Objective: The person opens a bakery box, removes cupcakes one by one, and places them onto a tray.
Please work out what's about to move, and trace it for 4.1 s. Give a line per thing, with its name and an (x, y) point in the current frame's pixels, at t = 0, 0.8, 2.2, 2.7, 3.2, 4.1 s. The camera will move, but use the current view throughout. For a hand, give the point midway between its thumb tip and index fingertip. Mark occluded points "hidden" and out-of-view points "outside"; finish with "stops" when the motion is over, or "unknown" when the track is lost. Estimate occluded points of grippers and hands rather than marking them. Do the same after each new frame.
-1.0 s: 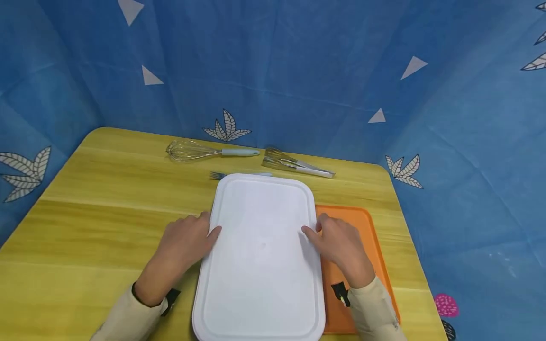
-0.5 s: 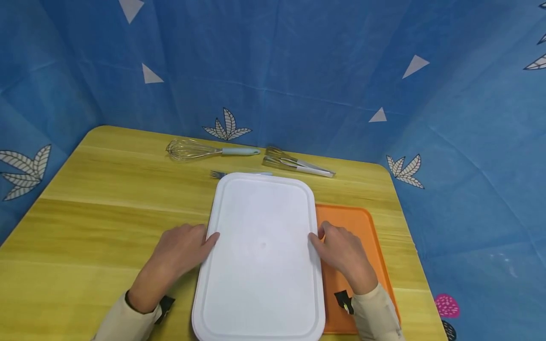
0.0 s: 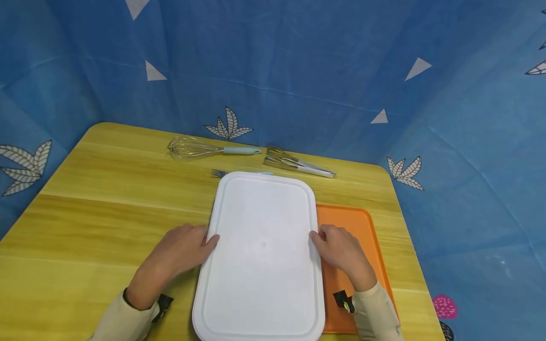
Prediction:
white plastic box lid: (262, 250) (256, 251) (162, 240) (130, 238) (110, 236) (89, 237)
left hand: (213, 241) (203, 241) (105, 235) (75, 234) (59, 228) (48, 218)
right hand: (319, 239) (319, 231) (239, 210) (211, 206) (192, 210) (172, 214)

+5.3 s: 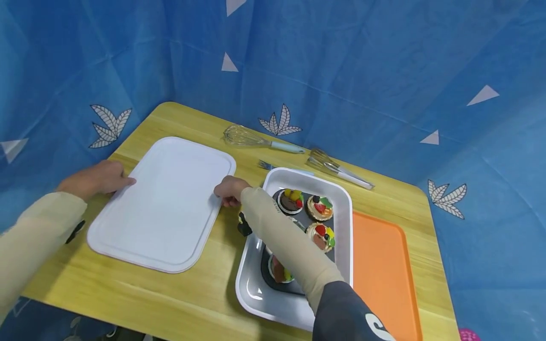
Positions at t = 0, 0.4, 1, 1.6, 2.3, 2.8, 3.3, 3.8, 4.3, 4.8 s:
right hand: (224, 197) (224, 194) (255, 181) (292, 227) (289, 261) (283, 270) (281, 271) (281, 269) stops

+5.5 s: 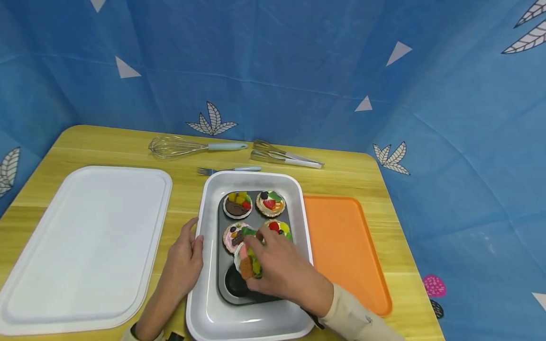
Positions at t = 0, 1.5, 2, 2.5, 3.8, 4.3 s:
cupcake with yellow, green and pink toppings: (249, 261) (320, 192) (315, 199) (315, 202) stops
right hand: (248, 259) (315, 192) (312, 198) (311, 201) (318, 203) (299, 211)

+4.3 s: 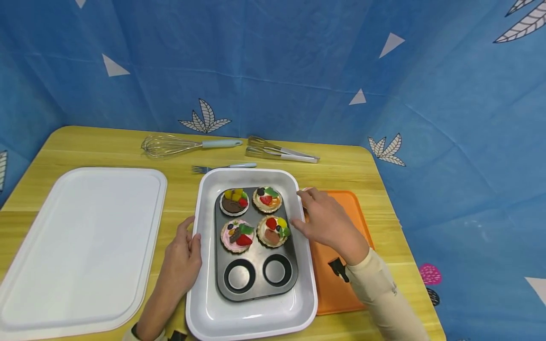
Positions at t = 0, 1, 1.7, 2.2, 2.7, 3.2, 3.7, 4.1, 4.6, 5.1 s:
cream cupcake with strawberry and brown biscuit: (273, 231) (273, 231) (271, 231) (271, 230) (271, 229) (273, 222) (282, 214) (306, 200) (335, 191) (348, 191)
right hand: (297, 206) (268, 234) (272, 228) (272, 231) (271, 234) (273, 226) (283, 218) (307, 204) (334, 196) (348, 197)

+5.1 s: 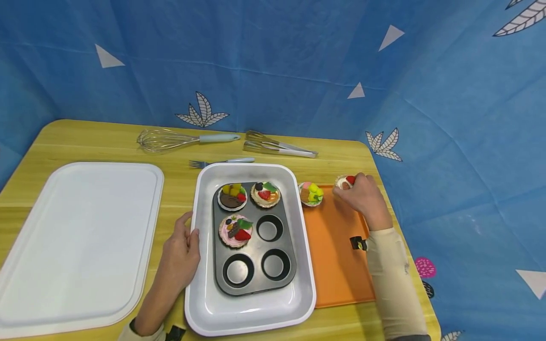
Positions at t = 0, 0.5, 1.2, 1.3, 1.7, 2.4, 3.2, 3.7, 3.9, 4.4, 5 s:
right hand: (346, 192) (344, 193) (344, 194) (344, 194) (343, 190) (333, 180) (258, 198) (238, 215) (236, 219) (235, 229) (238, 229)

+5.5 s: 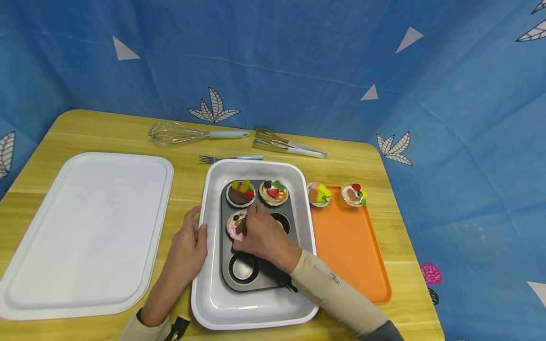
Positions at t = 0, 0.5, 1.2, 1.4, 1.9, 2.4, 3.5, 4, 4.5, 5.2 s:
pink frosted cupcake with chocolate and strawberry: (241, 225) (242, 224) (262, 213) (273, 207) (302, 200) (332, 202) (326, 227) stops
right hand: (245, 226) (246, 226) (266, 213) (275, 209) (303, 200) (333, 202) (324, 228) (324, 228) (326, 225) (324, 201)

